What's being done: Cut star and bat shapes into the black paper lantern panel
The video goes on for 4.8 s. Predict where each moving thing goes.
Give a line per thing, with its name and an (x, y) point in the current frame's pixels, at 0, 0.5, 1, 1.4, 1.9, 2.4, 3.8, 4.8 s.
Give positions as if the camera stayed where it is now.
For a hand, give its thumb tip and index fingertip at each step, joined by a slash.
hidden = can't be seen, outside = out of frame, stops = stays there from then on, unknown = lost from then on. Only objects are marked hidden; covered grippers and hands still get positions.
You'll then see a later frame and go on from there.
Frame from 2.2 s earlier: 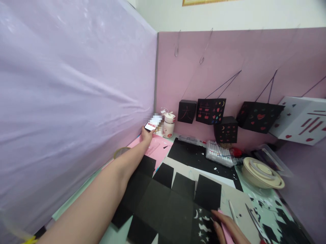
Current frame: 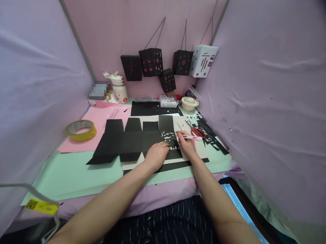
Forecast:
pink craft knife: (190, 137) (189, 137) (178, 142) (179, 127) stops
white pen: (180, 126) (180, 126) (180, 126) (180, 126) (185, 137) (190, 128) (182, 130) (182, 130)
left hand: (170, 151)/(170, 152) (177, 160)/(176, 158) (175, 157)/(173, 158) (175, 157)/(173, 159) (175, 157)/(173, 157) (173, 156)/(169, 157) (182, 165)/(175, 148) (181, 164)/(175, 148)
right hand: (179, 133)/(176, 133) (182, 134)/(181, 133) (182, 137)/(175, 133) (184, 127)/(182, 123) (180, 145)/(181, 144) (184, 131)/(185, 123) (174, 135)/(176, 135) (174, 134)/(177, 136)

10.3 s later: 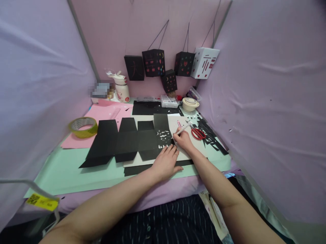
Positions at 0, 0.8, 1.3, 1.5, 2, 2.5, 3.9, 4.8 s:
pink craft knife: (180, 125) (180, 125) (180, 125) (180, 125) (180, 125) (180, 125) (187, 129) (183, 135)
white pen: (183, 129) (183, 129) (183, 129) (183, 129) (191, 128) (185, 140) (180, 129) (180, 129)
black paper lantern template: (131, 141) (131, 141) (131, 141) (131, 141) (131, 141) (131, 141) (126, 144) (124, 147)
right hand: (175, 135)/(177, 136) (175, 135)/(177, 136) (174, 135)/(177, 137) (175, 135)/(179, 136) (180, 130)/(183, 134) (180, 133)/(175, 131) (181, 130)/(183, 134) (175, 135)/(175, 136)

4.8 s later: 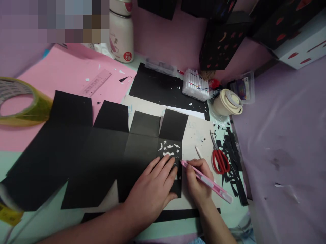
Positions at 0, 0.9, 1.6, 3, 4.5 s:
pink craft knife: (206, 180) (204, 182) (202, 186) stops
right hand: (189, 164)/(189, 168) (186, 166)/(186, 168) stops

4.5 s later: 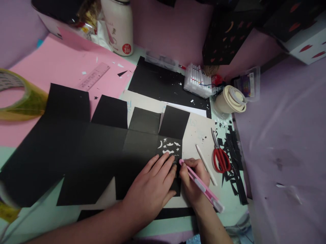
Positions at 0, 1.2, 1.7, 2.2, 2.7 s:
pink craft knife: (201, 185) (202, 186) (202, 185) (201, 184) (214, 177)
right hand: (183, 165)/(185, 168) (183, 166)/(185, 169) (183, 165)/(185, 168) (183, 164)/(185, 167) (193, 160)/(195, 159)

